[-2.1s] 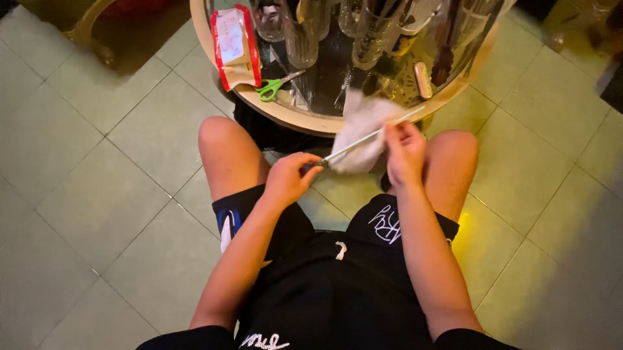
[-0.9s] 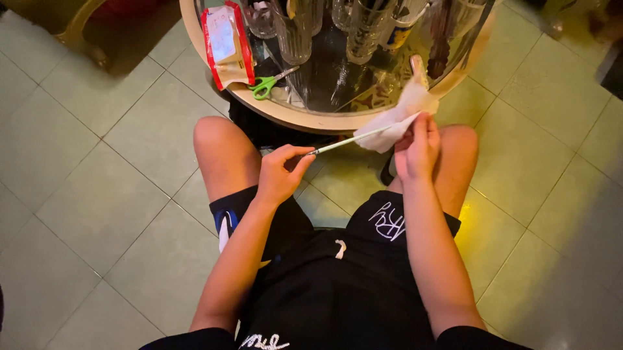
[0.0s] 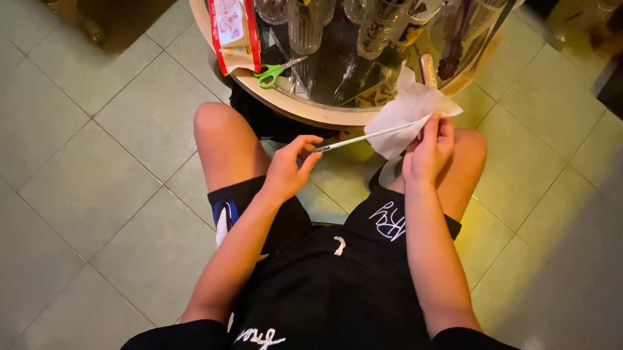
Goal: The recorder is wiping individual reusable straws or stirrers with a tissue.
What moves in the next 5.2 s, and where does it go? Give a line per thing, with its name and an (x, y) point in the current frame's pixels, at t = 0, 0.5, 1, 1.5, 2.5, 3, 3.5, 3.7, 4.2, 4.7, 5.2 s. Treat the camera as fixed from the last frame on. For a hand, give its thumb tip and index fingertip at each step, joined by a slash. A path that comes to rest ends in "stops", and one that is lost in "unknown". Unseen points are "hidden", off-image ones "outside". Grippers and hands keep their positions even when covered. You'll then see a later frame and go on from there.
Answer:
white tissue: (409, 112) (401, 123) (384, 111) (338, 149) (395, 118) (396, 122) (395, 119) (403, 118) (348, 140) (394, 124) (390, 112)
left hand: (319, 154)/(318, 140) (315, 148)/(319, 150) (309, 154)/(301, 149) (319, 157)/(319, 150) (322, 166)/(323, 155) stops
right hand: (437, 114)/(431, 114) (422, 120)/(420, 111) (415, 120)/(414, 116) (347, 145)/(345, 145) (411, 116)/(409, 108) (410, 119)/(413, 108) (412, 118)/(416, 108) (420, 118)/(418, 112) (364, 134)/(363, 134) (412, 120)/(408, 119) (423, 116)/(422, 112)

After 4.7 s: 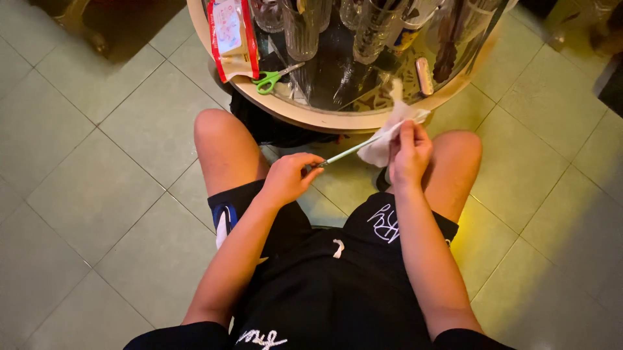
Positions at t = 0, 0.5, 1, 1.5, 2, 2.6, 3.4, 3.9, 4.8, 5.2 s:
pale green stirrer with metal end: (368, 142) (375, 140) (370, 136) (375, 142) (376, 141) (370, 130) (368, 128) (376, 140) (373, 139) (357, 117)
white tissue: (391, 127) (387, 115) (377, 129) (405, 124) (403, 119) (352, 137) (344, 146) (408, 117) (391, 118) (329, 145)
right hand: (409, 123)/(405, 122) (420, 119)/(419, 115) (384, 129)/(383, 125) (427, 119)/(423, 112) (430, 118)/(424, 116) (358, 142)/(357, 139) (350, 148)/(349, 143) (430, 117)/(424, 112) (426, 119)/(418, 117) (336, 154)/(332, 151)

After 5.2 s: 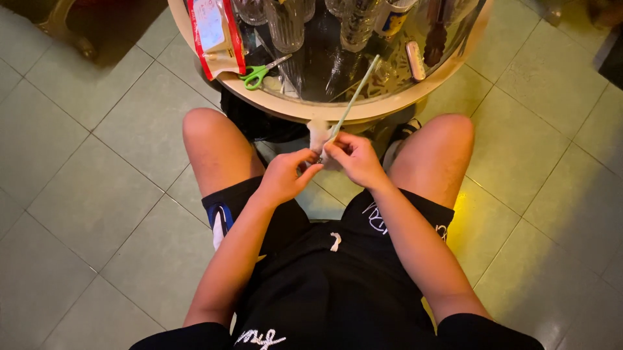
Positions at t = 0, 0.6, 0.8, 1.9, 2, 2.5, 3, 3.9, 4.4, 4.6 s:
pale green stirrer with metal end: (348, 109) (286, 140) (276, 143) (290, 148) (290, 148) (283, 141) (288, 146) (361, 120) (361, 128) (365, 129)
white tissue: (321, 139) (301, 170) (304, 174) (306, 172) (305, 172) (311, 168) (309, 170) (333, 134) (376, 113) (395, 110)
left hand: (321, 168)/(317, 160) (281, 138)/(281, 126) (266, 133)/(262, 129) (293, 146)/(283, 143) (294, 145)/(283, 142) (274, 138)/(274, 126) (293, 146)/(285, 144) (304, 148)/(303, 141) (315, 157)/(314, 147) (318, 158)/(316, 146)
right hand: (329, 148)/(325, 145) (313, 169)/(313, 168) (315, 175)/(315, 177) (318, 169)/(314, 162) (318, 168)/(314, 161) (325, 166)/(321, 155) (310, 172)/(308, 163) (354, 127)/(350, 119) (400, 105)/(396, 100) (425, 100)/(416, 101)

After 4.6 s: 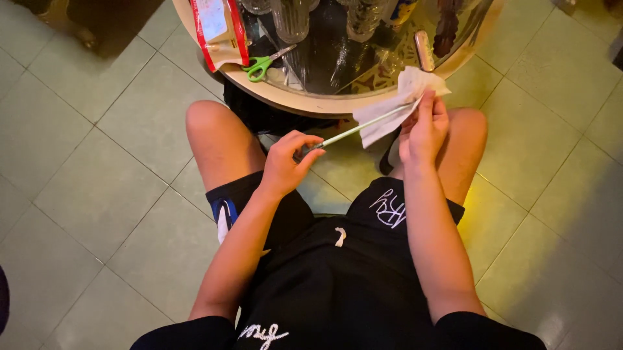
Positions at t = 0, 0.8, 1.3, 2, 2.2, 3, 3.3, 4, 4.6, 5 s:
white tissue: (401, 103) (371, 103) (370, 105) (409, 99) (360, 115) (405, 102) (402, 105) (400, 107) (397, 98) (407, 102)
left hand: (322, 151)/(320, 139) (311, 148)/(311, 138) (306, 142)/(311, 142) (309, 144)/(307, 135) (314, 147)/(313, 139) (318, 149)/(318, 140) (315, 149)/(313, 136) (310, 143)/(310, 135) (310, 146)/(316, 141) (310, 143)/(311, 132)
right hand: (433, 93)/(423, 94) (401, 99)/(399, 91) (368, 118)/(366, 114) (425, 101)/(421, 96) (364, 124)/(363, 122) (427, 99)/(426, 96) (421, 99)/(419, 95) (417, 103)/(414, 98) (425, 101)/(419, 98) (425, 100)/(420, 94)

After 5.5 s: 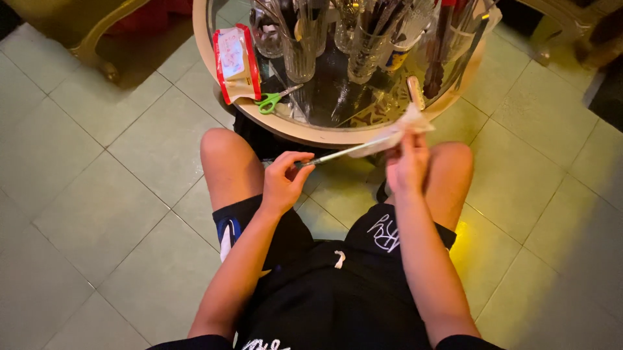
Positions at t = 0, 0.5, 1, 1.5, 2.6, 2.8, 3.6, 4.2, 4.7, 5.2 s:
pale green stirrer with metal end: (364, 146) (371, 152) (372, 158) (367, 161) (367, 143) (362, 143) (370, 141) (373, 148) (364, 145) (365, 143)
white tissue: (399, 131) (388, 125) (388, 139) (382, 140) (345, 150) (345, 145) (338, 159) (395, 129) (364, 127) (371, 131)
left hand: (311, 166)/(309, 155) (319, 175)/(318, 165) (316, 349)/(306, 342) outside (318, 178)/(319, 164) (316, 178)/(317, 166) (321, 180)/(322, 171) (317, 177)/(321, 167) (320, 182)/(318, 171) (312, 172)/(317, 162)
right hand: (408, 131)/(406, 124) (417, 128)/(413, 120) (411, 132)/(405, 130) (403, 134)/(396, 132) (353, 152)/(350, 151) (361, 144)/(360, 141) (344, 164)/(342, 162) (413, 127)/(412, 121) (384, 129)/(382, 123) (392, 130)/(390, 124)

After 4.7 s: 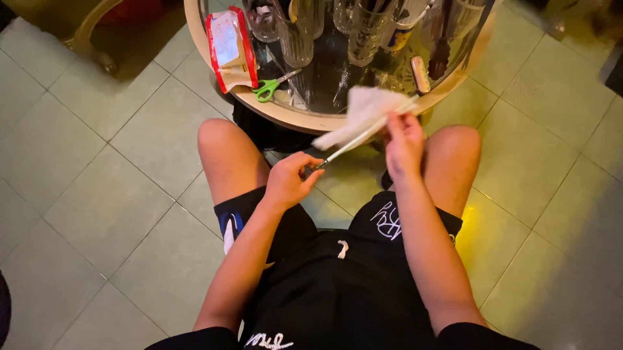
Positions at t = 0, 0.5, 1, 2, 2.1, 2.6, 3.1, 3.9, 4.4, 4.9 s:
white tissue: (366, 115) (373, 120) (405, 110) (409, 115) (403, 118) (407, 115) (407, 115) (377, 125) (401, 110) (338, 148)
left hand: (322, 173)/(320, 162) (313, 163)/(318, 152) (318, 167)/(314, 158) (318, 166)/(314, 158) (316, 163)/(312, 157) (312, 160)/(315, 155) (313, 161)/(315, 152) (313, 161)/(315, 150) (316, 164)/(314, 155) (322, 171)/(321, 161)
right hand: (387, 117)/(385, 111) (395, 118)/(393, 112) (431, 114)/(428, 110) (431, 115)/(425, 110) (425, 116)/(422, 112) (426, 117)/(420, 111) (426, 117)/(423, 108) (405, 121)/(404, 113) (429, 115)/(425, 110) (349, 147)/(345, 145)

